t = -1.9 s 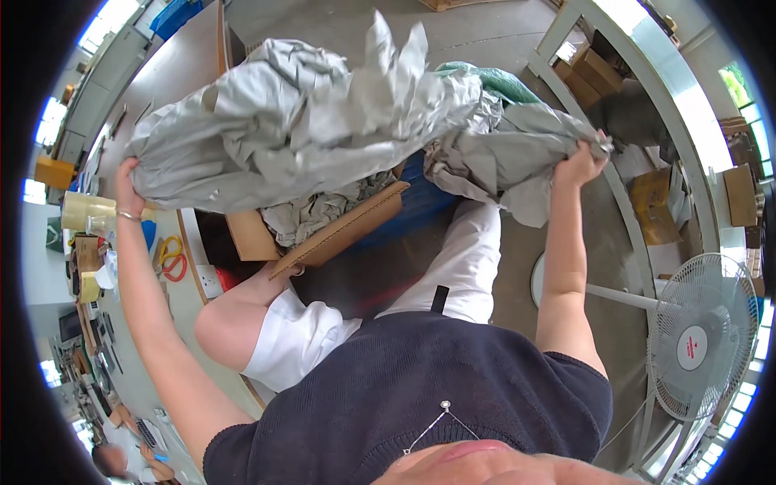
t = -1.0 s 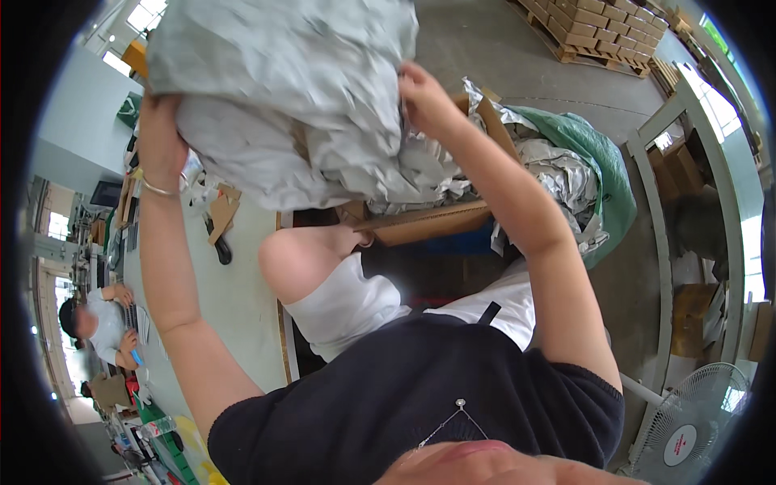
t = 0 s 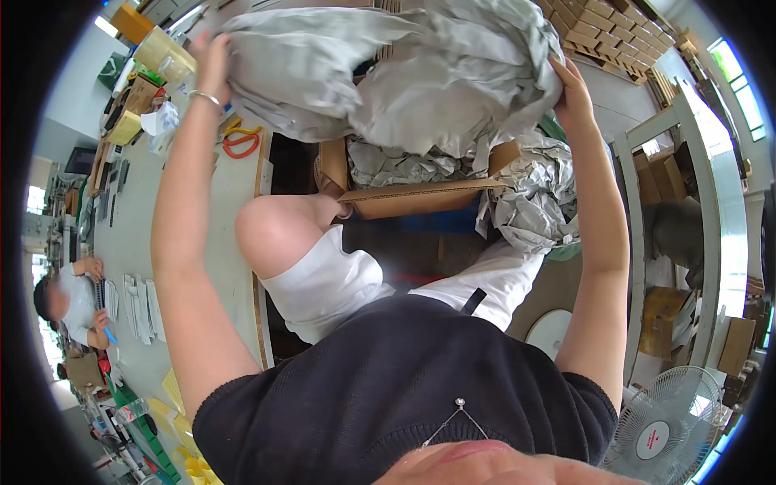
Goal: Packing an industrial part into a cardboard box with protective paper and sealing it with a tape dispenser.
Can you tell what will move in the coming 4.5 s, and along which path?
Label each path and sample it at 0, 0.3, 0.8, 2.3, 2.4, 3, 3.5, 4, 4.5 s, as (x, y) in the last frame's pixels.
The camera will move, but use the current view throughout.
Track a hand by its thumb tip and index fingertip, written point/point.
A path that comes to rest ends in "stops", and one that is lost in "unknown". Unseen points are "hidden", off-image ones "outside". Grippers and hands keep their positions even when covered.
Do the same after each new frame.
large crumpled gray paper sheet: (394, 73) (427, 73) (432, 81) (407, 135) (406, 139) (408, 139) (410, 134) (411, 143) (413, 133)
left hand: (220, 37)/(211, 33) (422, 106)/(390, 40) (358, 87)/(359, 67) (376, 193)/(364, 168) (379, 201)/(366, 187) (372, 192)/(367, 194) (418, 144)/(424, 120) (405, 168)/(416, 142) (402, 174)/(409, 163)
right hand: (548, 55)/(542, 52) (488, 39)/(465, 33) (534, 69)/(535, 65) (441, 185)/(445, 176) (442, 187)/(445, 179) (436, 182)/(438, 174) (469, 180)/(469, 168) (457, 180)/(456, 179) (377, 131)/(364, 100)

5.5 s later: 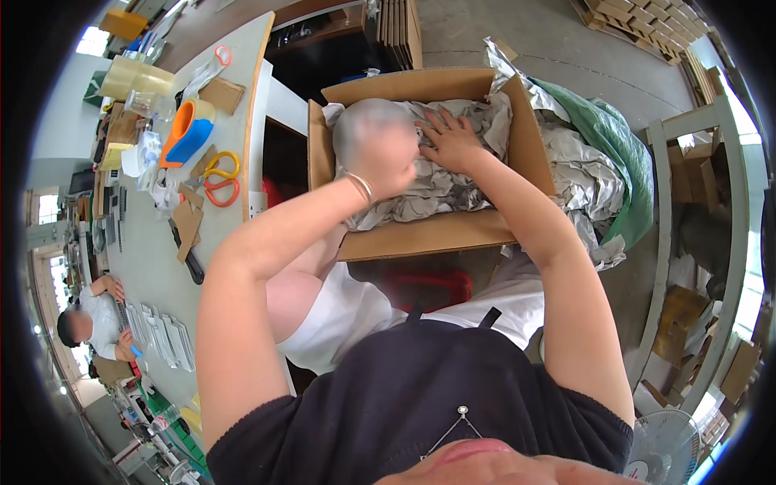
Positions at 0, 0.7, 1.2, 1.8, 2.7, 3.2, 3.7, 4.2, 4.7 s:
brown cardboard box: (424, 164) (424, 164) (424, 164) (424, 164) (424, 164) (423, 167) (409, 175) (412, 161) (412, 161)
torn gray packing paper: hidden hidden hidden hidden (551, 81) (551, 81) (551, 81) (551, 81) (577, 92)
gray paper wad: (584, 182) (584, 182) (584, 182) (584, 182) (587, 190) (588, 223) stops
left hand: (405, 168)/(403, 155) (408, 153)/(382, 123) (403, 149)/(380, 121) unknown
right hand: (422, 151)/(419, 123) (463, 138)/(472, 105) (460, 193)/(468, 150) (426, 197)/(423, 193) (559, 216)/(577, 195) (537, 141)/(530, 121) (419, 184)/(420, 139) (521, 131)/(521, 106) (617, 87)/(616, 83)

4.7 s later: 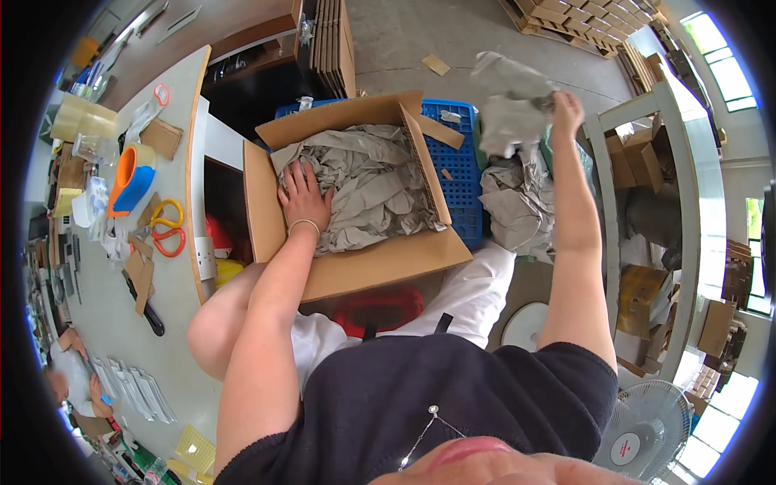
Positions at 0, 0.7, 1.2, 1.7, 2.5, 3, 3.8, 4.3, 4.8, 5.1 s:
torn gray packing paper: (512, 103) (532, 225) (498, 155) (362, 285) (391, 214) (414, 191) (407, 199) (383, 275) stops
crumpled gray packing paper: hidden hidden (570, 214) (570, 214) (534, 160) (540, 204) (520, 230) (345, 205) (284, 290) (244, 171)
right hand: (553, 93)/(552, 89) (519, 188)/(517, 175) (489, 203)/(517, 180) (479, 174)/(482, 170) (496, 176)/(511, 180) (499, 194)/(500, 185) (497, 138)/(495, 127) (364, 184)/(392, 151) (431, 130)/(425, 124) (439, 84)/(437, 47)

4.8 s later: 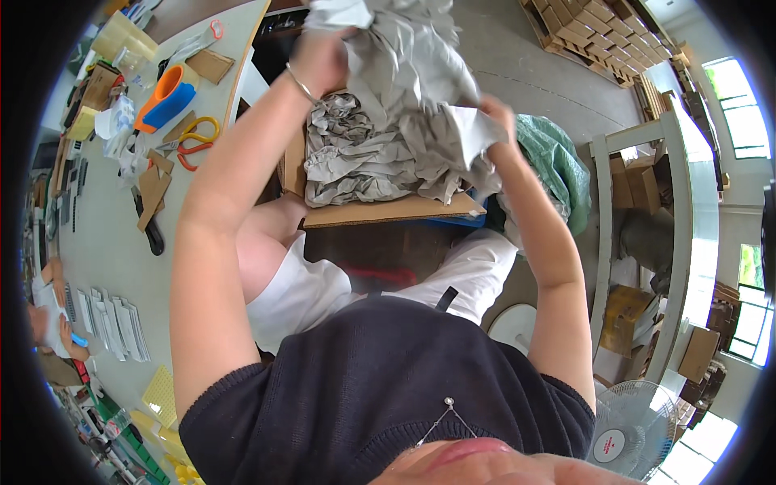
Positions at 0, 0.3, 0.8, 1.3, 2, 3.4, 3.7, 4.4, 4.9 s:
crumpled gray packing paper: (418, 85) (388, 30) (441, 125) (451, 115) (428, 119) hidden hidden hidden hidden
left hand: (346, 28)/(350, 15) outside (409, 110)/(403, 102) (425, 124)/(415, 92) (428, 152)/(437, 122) (307, 108)/(284, 84) (370, 130)/(338, 108) (408, 193)/(424, 169) (403, 198)/(409, 179)
right hand: (465, 102)/(460, 97) (483, 61)/(486, 33) (461, 192)/(465, 177) (437, 188)/(438, 186) (418, 164)/(423, 130) (376, 152)/(393, 117) (379, 151)/(391, 119) (456, 79)/(457, 64) (446, 85)/(437, 70)

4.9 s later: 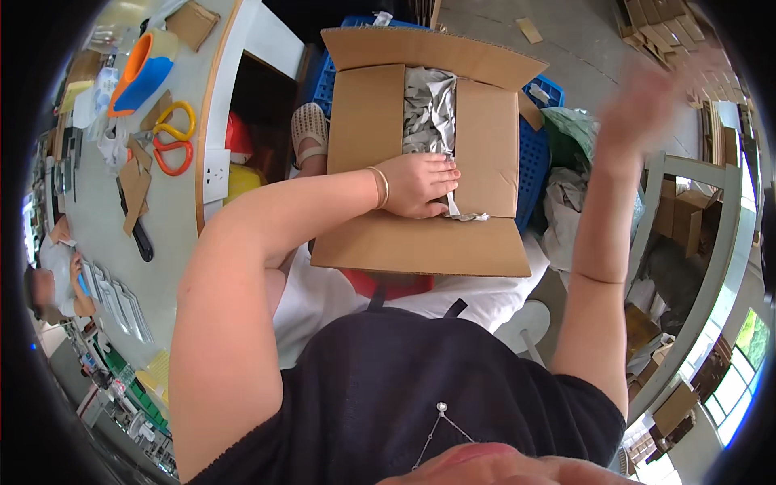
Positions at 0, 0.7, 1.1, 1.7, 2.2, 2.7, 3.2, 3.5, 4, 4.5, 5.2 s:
brown cardboard box: (424, 148) (422, 153) (427, 155) (431, 157) (433, 160) (410, 143) (434, 141) (431, 128) (434, 144) (414, 154) (407, 148)
left hand: (440, 207)/(452, 185) (452, 215)/(472, 191) (450, 207)/(465, 188) (442, 194)/(457, 184) (451, 188)/(465, 161) (445, 161)/(460, 148) (402, 128)/(389, 91) (367, 102)/(334, 84) (336, 90)/(331, 93) (363, 88)/(345, 92) (360, 98)/(354, 106)
right hand: (531, 86)/(521, 58) (365, 125)/(354, 86) (435, 113)/(436, 75) (467, 205)/(465, 150) (458, 197)/(461, 151) (445, 190)/(453, 143) (451, 111)/(476, 77) (438, 126)/(492, 76) (453, 46)/(465, 32) (459, 135)/(459, 114) (390, 15)/outside

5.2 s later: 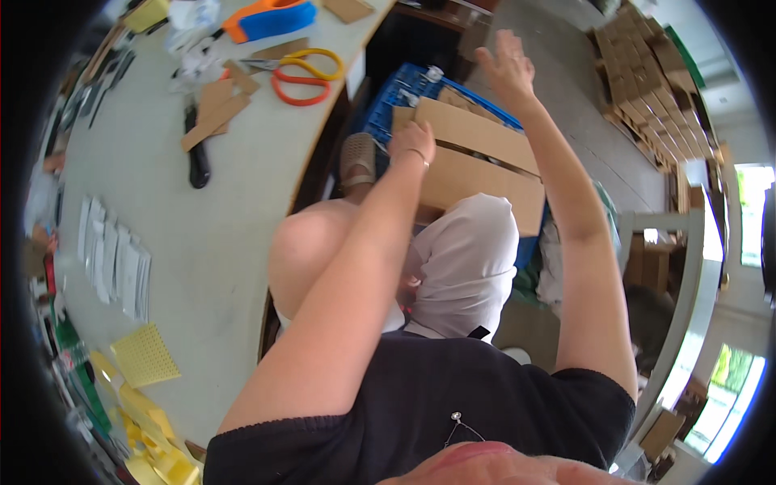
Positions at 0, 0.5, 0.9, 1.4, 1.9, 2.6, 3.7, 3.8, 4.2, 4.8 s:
brown cardboard box: (473, 167) (471, 156) (470, 158) (483, 165) (481, 171) (482, 173) (480, 168) (489, 167) (482, 168) (482, 168)
orange and blue tape dispenser: (270, 18) (270, 18) (270, 18) (270, 18) (270, 18) (270, 18) (270, 18) (270, 18) (270, 18) outside
left hand: (430, 125)/(417, 132) (428, 121)/(424, 126) (428, 126)/(426, 131) (421, 132)/(418, 142) (457, 118)/(451, 108) (468, 126)/(450, 109) (463, 124)/(450, 101) (471, 128)/(458, 104) stops
right hand: (480, 68)/(502, 46) (413, 108)/(433, 96) (429, 110)/(441, 96) (448, 138)/(456, 112) (469, 137)/(489, 119) (474, 135)/(490, 122) (533, 120)/(549, 97) (508, 156)/(522, 134) (433, 49)/(433, 18) (452, 23)/(446, 6)

